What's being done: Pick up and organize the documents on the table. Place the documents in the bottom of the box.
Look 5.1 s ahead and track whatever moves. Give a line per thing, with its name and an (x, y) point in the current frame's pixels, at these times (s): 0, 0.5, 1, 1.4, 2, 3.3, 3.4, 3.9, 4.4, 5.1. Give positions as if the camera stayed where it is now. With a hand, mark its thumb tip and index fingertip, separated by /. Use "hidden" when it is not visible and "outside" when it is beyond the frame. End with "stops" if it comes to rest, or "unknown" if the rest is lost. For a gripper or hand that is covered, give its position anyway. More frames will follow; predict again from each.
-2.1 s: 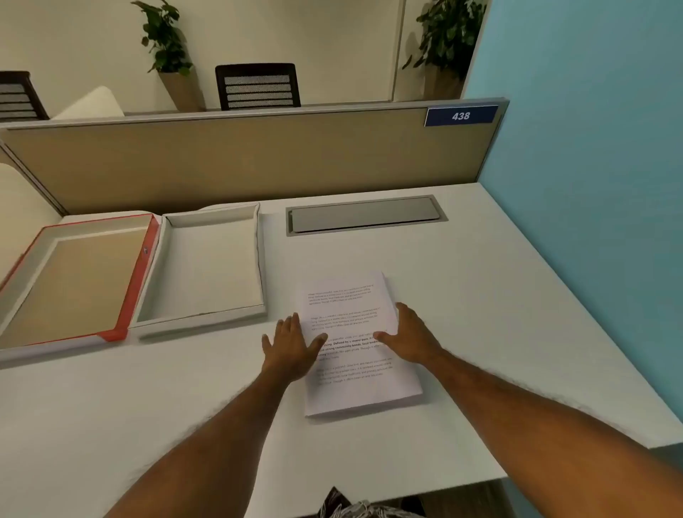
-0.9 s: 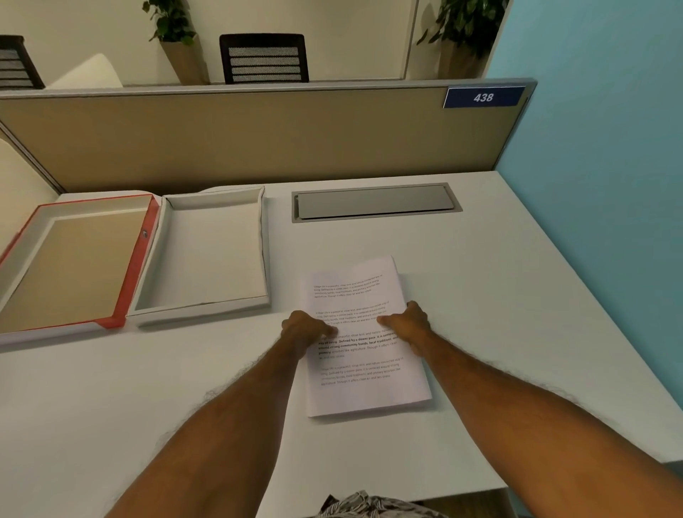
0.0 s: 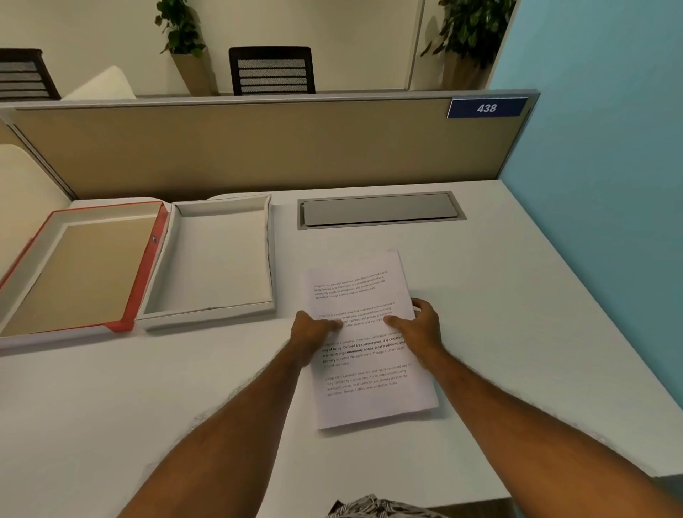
stack of printed white papers: (366, 336) (363, 271) (362, 284) (365, 286) (364, 288) (353, 265) (353, 270) (322, 287) (243, 260) (216, 251)
left hand: (345, 323)/(326, 316) (336, 266)/(314, 251) (335, 281)/(307, 267) (304, 218)/(313, 242) (323, 274)/(311, 265) (310, 270)/(306, 273) (307, 273)/(304, 279) (277, 283)/(274, 292) (195, 252)/(195, 262) (182, 244)/(180, 253)
right hand: (385, 318)/(403, 305) (396, 264)/(411, 257) (392, 277)/(409, 263) (415, 214)/(419, 224) (403, 274)/(412, 263) (395, 269)/(400, 272) (393, 274)/(397, 276) (361, 281)/(363, 285) (275, 248)/(283, 254) (243, 242)/(252, 247)

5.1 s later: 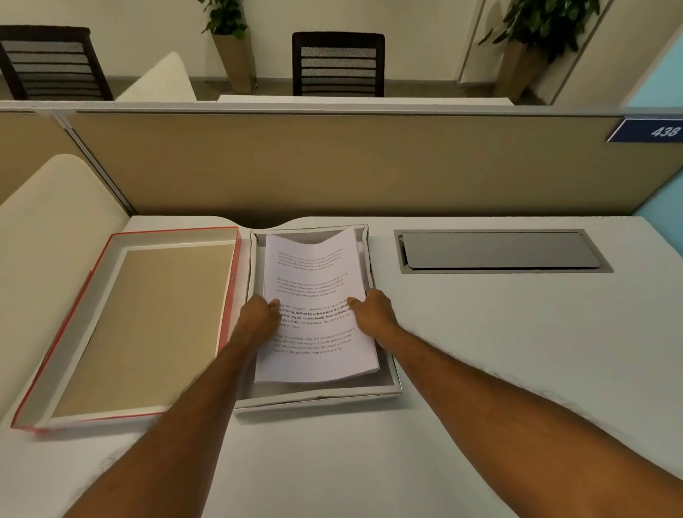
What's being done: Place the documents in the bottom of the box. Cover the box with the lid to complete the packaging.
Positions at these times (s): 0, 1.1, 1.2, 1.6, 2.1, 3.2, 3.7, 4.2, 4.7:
stack of printed white papers: (314, 305) (314, 311) (314, 312) (306, 326) stops
red-edged box lid: (147, 320) (147, 320) (147, 320) (147, 320) (147, 320) (148, 318) (120, 301) (172, 256) (231, 258)
left hand: (278, 300)/(271, 307) (280, 307)/(270, 313) (282, 308)/(271, 314) (298, 324)/(280, 311) (243, 393)/(196, 354) (55, 401)/outside (33, 370)/outside (133, 356)/(68, 314) (105, 349)/(147, 354)
right hand: (351, 298)/(357, 301) (320, 329)/(353, 299) (323, 330)/(349, 304) (314, 328)/(331, 289) (244, 405)/(270, 335) (164, 411)/(196, 360) (132, 389)/(173, 341) (33, 272)/(134, 248) (281, 266)/(288, 252)

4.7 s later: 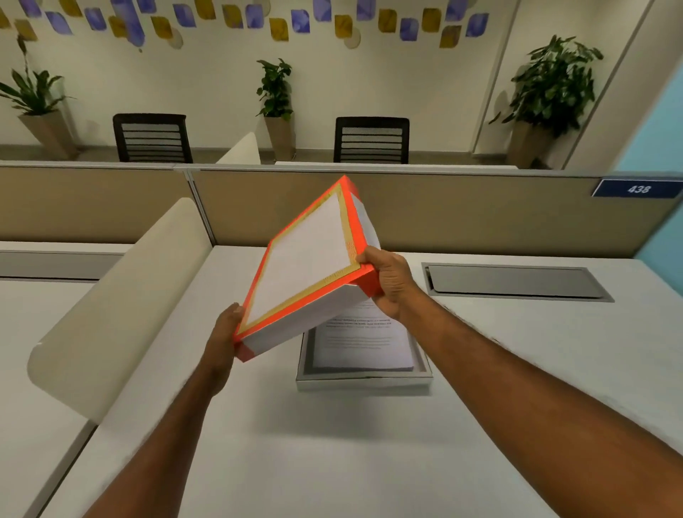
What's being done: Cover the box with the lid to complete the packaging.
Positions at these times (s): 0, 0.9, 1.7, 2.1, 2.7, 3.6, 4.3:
red-edged box lid: (307, 265) (359, 276) (360, 311) (360, 312) (359, 319) (359, 321) (357, 315)
left hand: (243, 304)/(261, 315) (307, 287)/(288, 272) (323, 351)/(304, 335) (326, 347)/(299, 326) (336, 300)/(320, 288) (339, 310)/(320, 291) (346, 353)/(328, 324)
right hand: (358, 256)/(358, 252) (424, 275)/(416, 276) (409, 333)/(416, 318) (397, 324)/(411, 306) (378, 289)/(390, 278) (375, 305)/(390, 283) (386, 346)/(399, 322)

